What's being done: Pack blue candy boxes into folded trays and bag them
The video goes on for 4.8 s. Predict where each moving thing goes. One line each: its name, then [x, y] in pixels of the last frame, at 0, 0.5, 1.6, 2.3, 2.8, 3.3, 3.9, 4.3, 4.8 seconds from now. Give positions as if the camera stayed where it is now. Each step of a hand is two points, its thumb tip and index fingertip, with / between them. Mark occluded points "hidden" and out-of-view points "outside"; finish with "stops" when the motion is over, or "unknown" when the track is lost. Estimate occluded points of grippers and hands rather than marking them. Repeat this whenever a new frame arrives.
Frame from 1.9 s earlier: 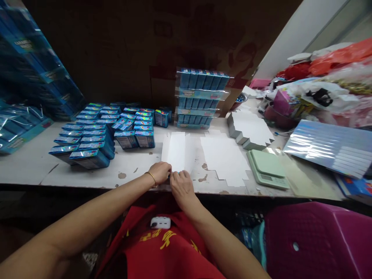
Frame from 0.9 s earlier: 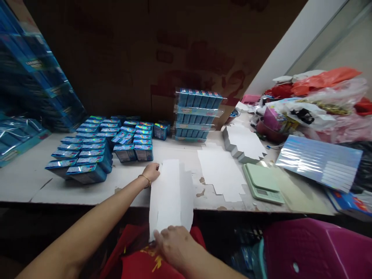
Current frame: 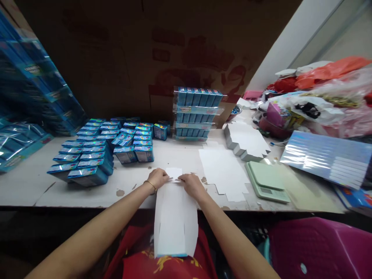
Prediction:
white and blue cardboard tray: [176, 217] [173, 218] [171, 186] [173, 178] [175, 186] [174, 189] [169, 193] [169, 187] [169, 192]
left hand: [169, 177]/[168, 180] [170, 181]/[168, 175] [174, 205]/[178, 194] [169, 190]/[166, 190] [171, 194]/[167, 192] [166, 181]/[168, 176] [159, 181]/[162, 182] [161, 180]/[163, 176] [146, 176]/[145, 167]
right hand: [184, 180]/[177, 180] [182, 179]/[182, 165] [194, 180]/[191, 177] [181, 196]/[182, 191] [183, 173]/[181, 162] [186, 183]/[184, 177] [186, 178]/[183, 176] [176, 189]/[185, 175] [155, 169]/[162, 147]

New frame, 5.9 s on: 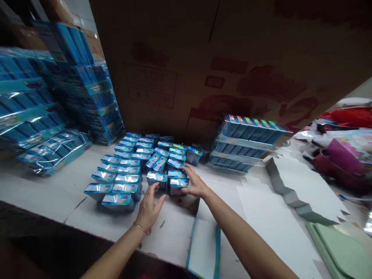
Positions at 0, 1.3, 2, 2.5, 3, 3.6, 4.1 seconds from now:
three blue candy boxes: [178, 180] [194, 196] [216, 213] stops
two blue candy boxes: [194, 156] [194, 156] [194, 156] [191, 152] [198, 153] [216, 256] [206, 240]
single blue candy box: [157, 181] [157, 181] [157, 181] [157, 181] [157, 181] [161, 184] [175, 258]
left hand: [163, 195]/[159, 183] [200, 219]/[180, 179] [213, 244]/[203, 194] [182, 211]/[180, 192] [181, 210]/[179, 194] [162, 189]/[162, 182] [161, 272]/[180, 256]
right hand: [181, 192]/[179, 168] [210, 188]/[202, 177] [220, 218]/[223, 194] [188, 156]/[198, 139] [197, 162]/[201, 145] outside/[220, 238] [212, 269]/[209, 230]

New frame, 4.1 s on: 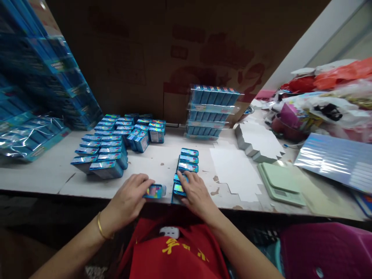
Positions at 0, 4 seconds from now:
two blue candy boxes: [182, 184] [193, 184]
single blue candy box: [155, 191] [192, 204]
left hand: [142, 195]/[155, 184] [183, 228]/[185, 198]
right hand: [183, 195]/[179, 170] [192, 209]/[189, 195]

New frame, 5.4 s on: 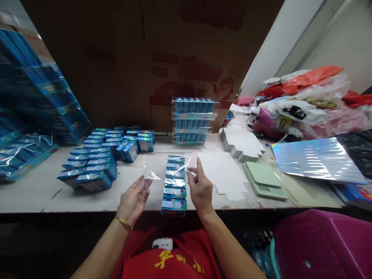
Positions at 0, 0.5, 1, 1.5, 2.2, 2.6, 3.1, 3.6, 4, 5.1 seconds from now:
clear plastic bag: [167, 168] [173, 133] [173, 148] [171, 163] [171, 156] [171, 157] [170, 154] [171, 152] [171, 156] [170, 164]
left hand: [144, 183]/[143, 176] [154, 132]/[153, 132] [164, 152]/[166, 154] unknown
right hand: [189, 173]/[197, 159] [193, 132]/[197, 129] [186, 153]/[186, 153] [185, 170]/[184, 168] [184, 159]/[182, 162] [183, 169]/[181, 171] [183, 163]/[180, 165] [184, 176]/[183, 175] [184, 176]/[183, 179] [184, 184]/[184, 188]

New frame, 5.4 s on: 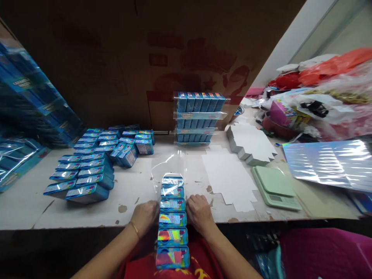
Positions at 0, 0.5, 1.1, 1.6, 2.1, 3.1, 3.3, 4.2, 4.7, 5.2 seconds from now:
white and blue cardboard tray: [173, 222] [173, 222] [175, 192] [172, 188] [160, 183] [172, 171] [111, 196] outside outside outside
three blue candy boxes: [173, 193] [173, 193] [173, 193] [173, 193] [170, 165] [185, 156] [138, 165] outside outside outside
two blue candy boxes: [173, 228] [173, 228] [173, 228] [173, 228] [153, 181] [159, 162] [91, 183] outside outside outside
single blue candy box: [173, 257] [173, 257] [173, 257] [173, 257] [142, 192] [141, 167] [51, 198] outside outside outside
clear plastic bag: [171, 180] [175, 210] [174, 190] [171, 186] [158, 178] [170, 161] [110, 179] outside outside outside
left hand: [157, 207]/[155, 211] [154, 242]/[154, 250] [156, 214]/[155, 220] [151, 207]/[150, 211] [137, 198]/[141, 203] [135, 154]/[135, 159] [31, 179]/[37, 185] outside outside [96, 218]/[103, 209]
right hand: [188, 205]/[189, 210] [195, 250]/[197, 257] [174, 231]/[166, 231] [190, 191]/[187, 196] [181, 154]/[182, 156] [198, 147]/[200, 148] [144, 148]/[151, 150] outside outside [190, 186]/[193, 176]

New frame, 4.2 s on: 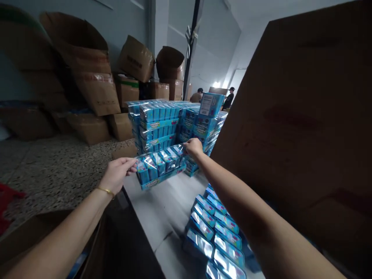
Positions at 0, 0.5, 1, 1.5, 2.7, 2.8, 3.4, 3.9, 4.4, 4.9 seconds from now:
white and blue cardboard tray: [163, 175] [163, 160] stops
three blue candy boxes: [174, 157] [171, 148] stops
two blue candy boxes: [155, 165] [160, 153] stops
single blue candy box: [142, 171] [153, 157] stops
clear plastic bag: [162, 164] [163, 154] stops
left hand: [138, 160]/[137, 163] [141, 157]/[136, 152] outside unknown
right hand: [184, 144]/[183, 147] [185, 156]/[182, 152] unknown

